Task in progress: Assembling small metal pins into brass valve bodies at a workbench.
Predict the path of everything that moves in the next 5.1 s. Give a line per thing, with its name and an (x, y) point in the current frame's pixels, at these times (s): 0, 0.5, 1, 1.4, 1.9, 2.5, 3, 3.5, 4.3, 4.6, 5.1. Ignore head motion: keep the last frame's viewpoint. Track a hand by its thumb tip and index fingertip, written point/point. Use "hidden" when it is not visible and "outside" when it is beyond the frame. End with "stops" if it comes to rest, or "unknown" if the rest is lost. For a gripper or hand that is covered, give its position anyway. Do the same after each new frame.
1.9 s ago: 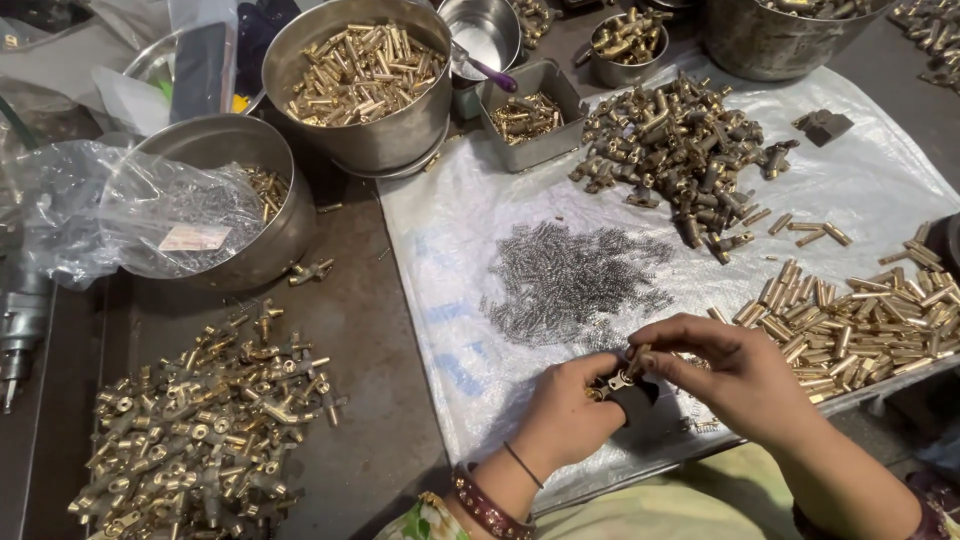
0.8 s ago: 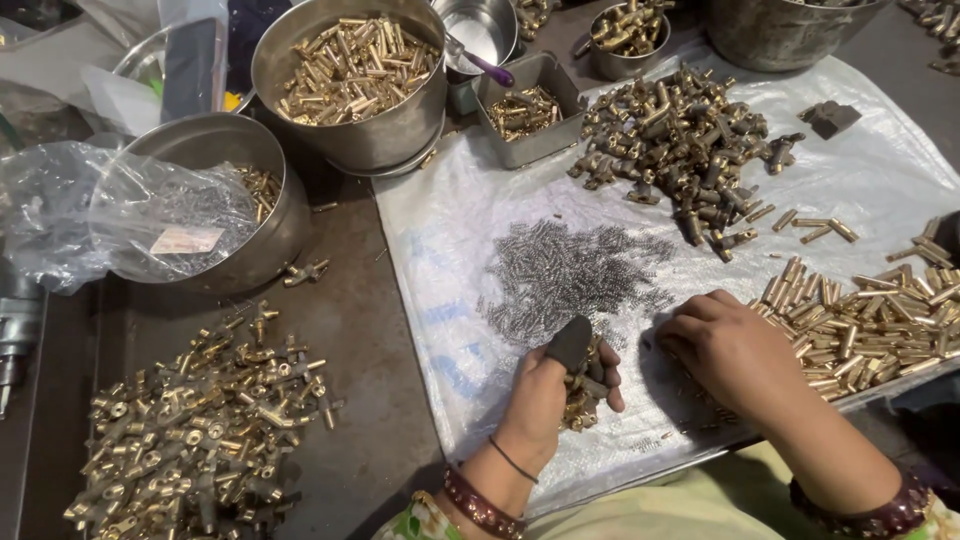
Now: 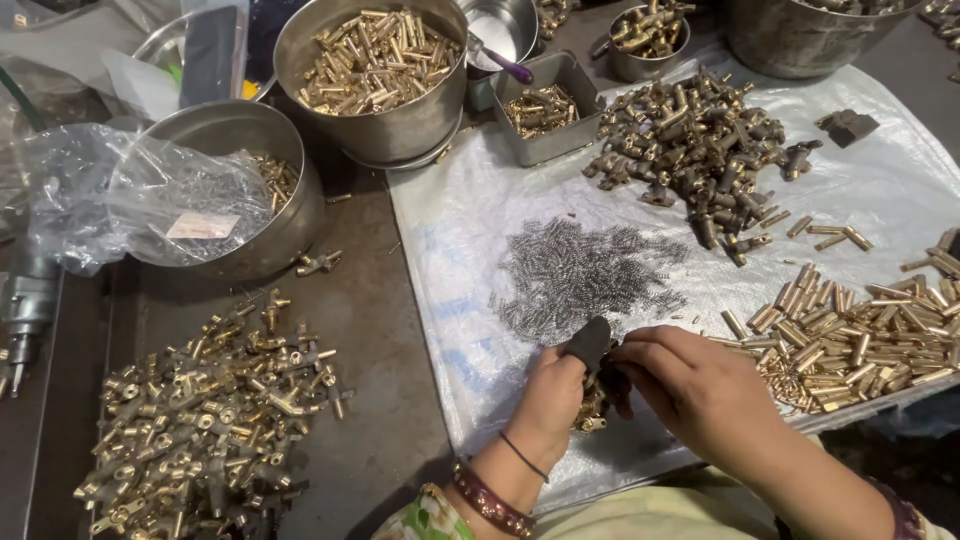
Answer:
brass valve body: hidden hidden hidden (748, 253) (543, 349) (636, 373) (604, 365) (622, 370) (629, 392) (613, 378) (609, 378)
left hand: (590, 334)/(615, 354) (610, 355)/(623, 371) (460, 332)/(464, 295) (284, 337)/(244, 293) (578, 351)/(585, 328) (661, 393)/(660, 363) (636, 381)/(637, 362) (618, 402)/(631, 369) (629, 372)/(645, 386) (617, 354)/(635, 376) (620, 350)/(627, 380)
right hand: (634, 380)/(625, 352) (645, 393)/(643, 368) (763, 251)/(771, 228) (740, 271)/(745, 238) (622, 381)/(606, 358) (669, 375)/(664, 360) (787, 235)/(800, 217) (724, 308)/(719, 286) (689, 353)/(678, 328) (707, 328)/(699, 304) (686, 324)/(687, 310)

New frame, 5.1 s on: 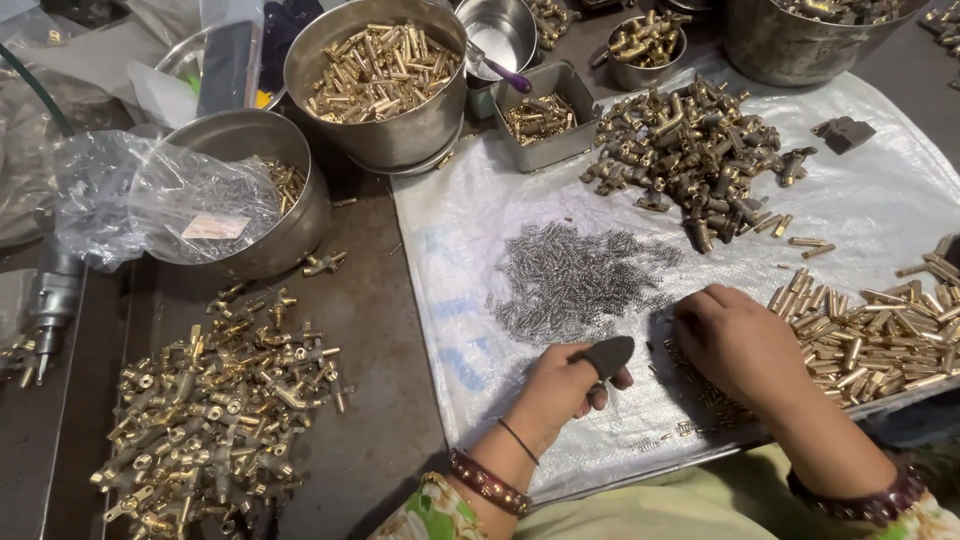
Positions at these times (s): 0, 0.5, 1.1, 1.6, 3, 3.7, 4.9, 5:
brass valve body: (701, 234) (701, 234) (704, 228) (594, 342) (603, 357) (623, 368) (592, 368) (595, 370)
brass pin: hidden (805, 241) (805, 241) (805, 241) (804, 239) (639, 354) hidden hidden
left hand: (614, 351)/(621, 381) (591, 334)/(606, 369) (600, 342)/(615, 376) (620, 371)/(616, 329) (617, 383)/(630, 353) (621, 399)/(629, 375) (592, 329)/(617, 374) (585, 322)/(611, 372)
right hand: (681, 328)/(682, 314) (620, 379)/(617, 358) (687, 244)/(713, 211) (670, 302)/(664, 258) (801, 246)/(819, 242) (657, 341)/(639, 336) (641, 366)/(631, 346) (627, 381)/(603, 359)

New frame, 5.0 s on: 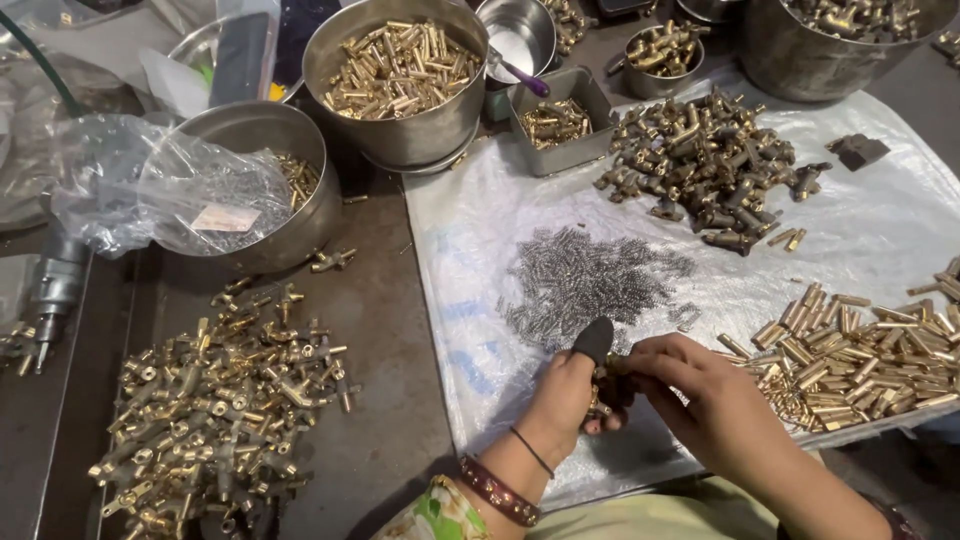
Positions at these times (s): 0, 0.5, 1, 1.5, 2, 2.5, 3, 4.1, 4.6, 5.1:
brass valve body: (727, 241) (727, 241) (715, 224) (607, 368) (618, 358) (625, 363) (631, 368) (642, 377) (631, 387) (601, 362)
left hand: (598, 327)/(623, 377) (607, 341)/(624, 375) (624, 363)/(641, 394) (638, 380)/(640, 356) (623, 389)/(633, 363) (640, 387)/(634, 367) (630, 397)/(641, 371) (636, 408)/(650, 378) (632, 370)/(650, 382) (598, 327)/(615, 352)
right hand: (642, 387)/(619, 364) (635, 393)/(632, 373) (704, 245)/(713, 194) (731, 298)/(737, 266) (717, 311)/(706, 294) (715, 320)/(716, 300) (653, 374)/(650, 357) (668, 365)/(653, 363) (690, 340)/(682, 323) (693, 342)/(681, 323)

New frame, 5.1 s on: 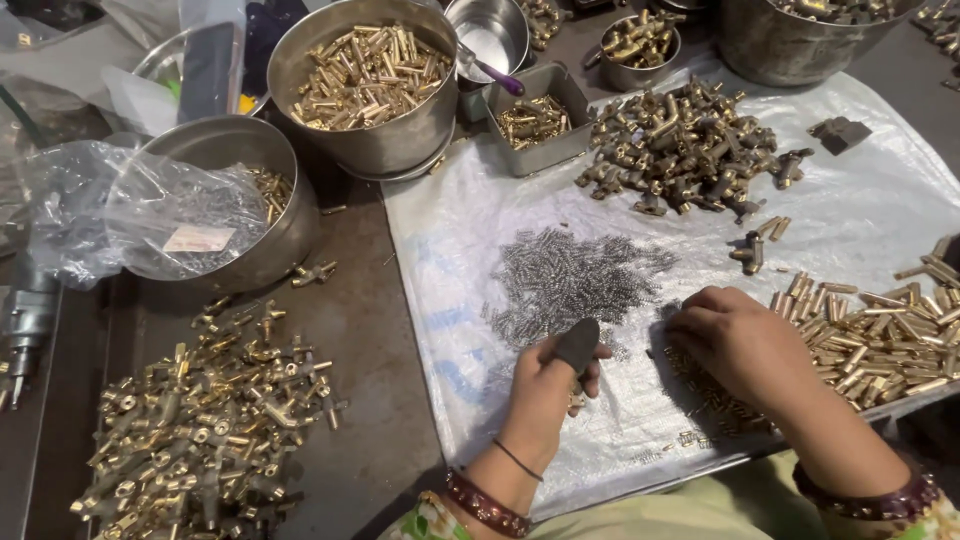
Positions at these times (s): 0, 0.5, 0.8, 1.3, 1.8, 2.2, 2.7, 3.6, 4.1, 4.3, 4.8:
brass valve body: (737, 324) (737, 324) (737, 324) (674, 339) (617, 353) (599, 361) (602, 354) (587, 354) (615, 365) (617, 364) (623, 389)
brass pin: hidden hidden hidden hidden hidden hidden hidden hidden hidden (754, 270) (638, 377)
left hand: (583, 333)/(602, 357) (584, 330)/(605, 377) (583, 348)/(605, 370) (615, 367)/(632, 384) (644, 385)/(636, 345) (609, 369)/(624, 355) (618, 374)/(622, 340) (608, 367)/(603, 344) (632, 378)/(645, 357) (634, 382)/(646, 360) (625, 411)/(642, 382)
right hand: (681, 342)/(669, 323) (636, 384)/(616, 364) (621, 389)/(609, 362) (677, 348)/(687, 341) (689, 331)/(689, 299) (689, 307)/(676, 288) (698, 322)/(705, 304) (798, 276)/(823, 267) (790, 275)/(810, 272) (762, 294)/(753, 282) (656, 367)/(639, 359)

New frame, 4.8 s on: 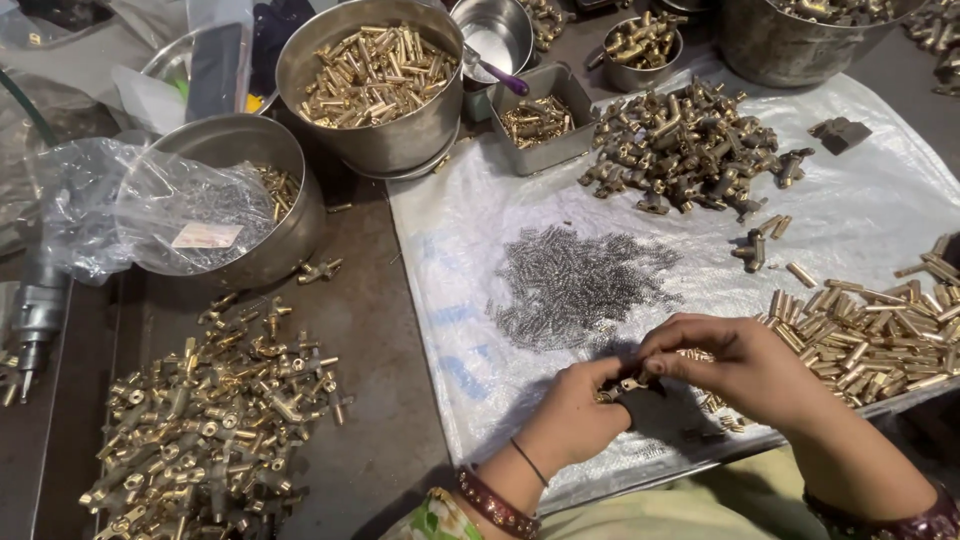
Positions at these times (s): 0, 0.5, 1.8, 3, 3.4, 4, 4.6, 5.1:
brass valve body: (627, 386) (631, 398) (580, 357) hidden hidden hidden hidden hidden
brass valve body: (751, 251) (751, 251) (751, 251) (758, 253) (623, 348) (623, 356) (635, 371) (621, 364)
left hand: (629, 408)/(646, 379) (641, 416)/(655, 402) (559, 318)/(587, 337) (221, 391)/(170, 361) (638, 395)/(623, 305) (619, 392)/(646, 362) (639, 395)/(641, 356) (626, 390)/(653, 358)
right hand: (660, 364)/(644, 356) (660, 386)/(645, 381) (608, 357)/(602, 333) (760, 258)/(777, 234) (682, 309)/(671, 270) (674, 288)/(669, 273) (669, 382)/(648, 360) (797, 292)/(794, 259)

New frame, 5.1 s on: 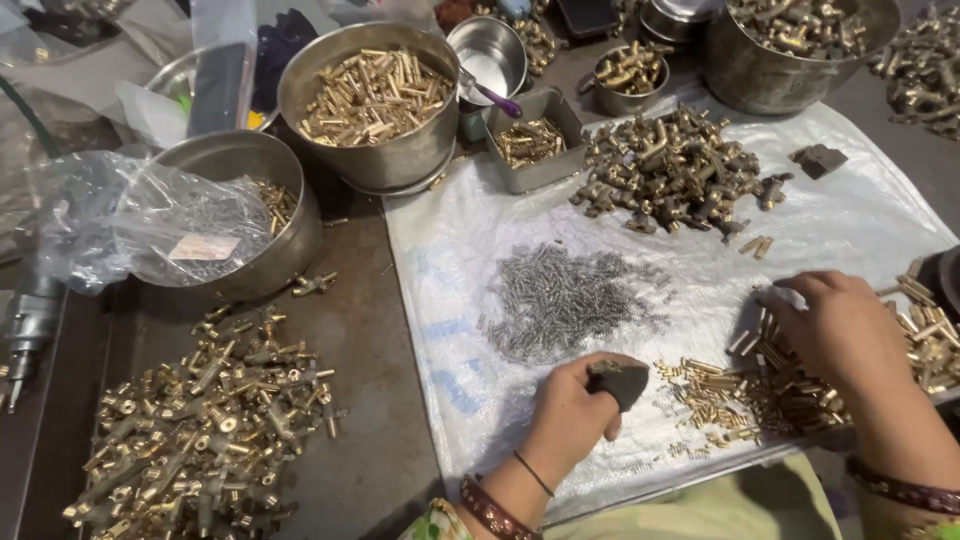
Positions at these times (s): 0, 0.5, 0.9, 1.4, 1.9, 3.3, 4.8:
brass valve body: (606, 370) (615, 370) (629, 385) (631, 389) (617, 392) (599, 372) (611, 388)
left hand: (612, 397)/(638, 366) (618, 398)/(641, 367) (625, 415)/(633, 391) (620, 423)/(628, 410) (612, 375)/(628, 389) (588, 335)/(612, 374) (601, 367)/(620, 381)
right hand: (777, 303)/(775, 272) (718, 305)/(708, 281) (655, 371)/(644, 362) (655, 380)/(644, 367) (672, 359)/(665, 337) (664, 375)/(647, 353) (630, 393)/(634, 377)

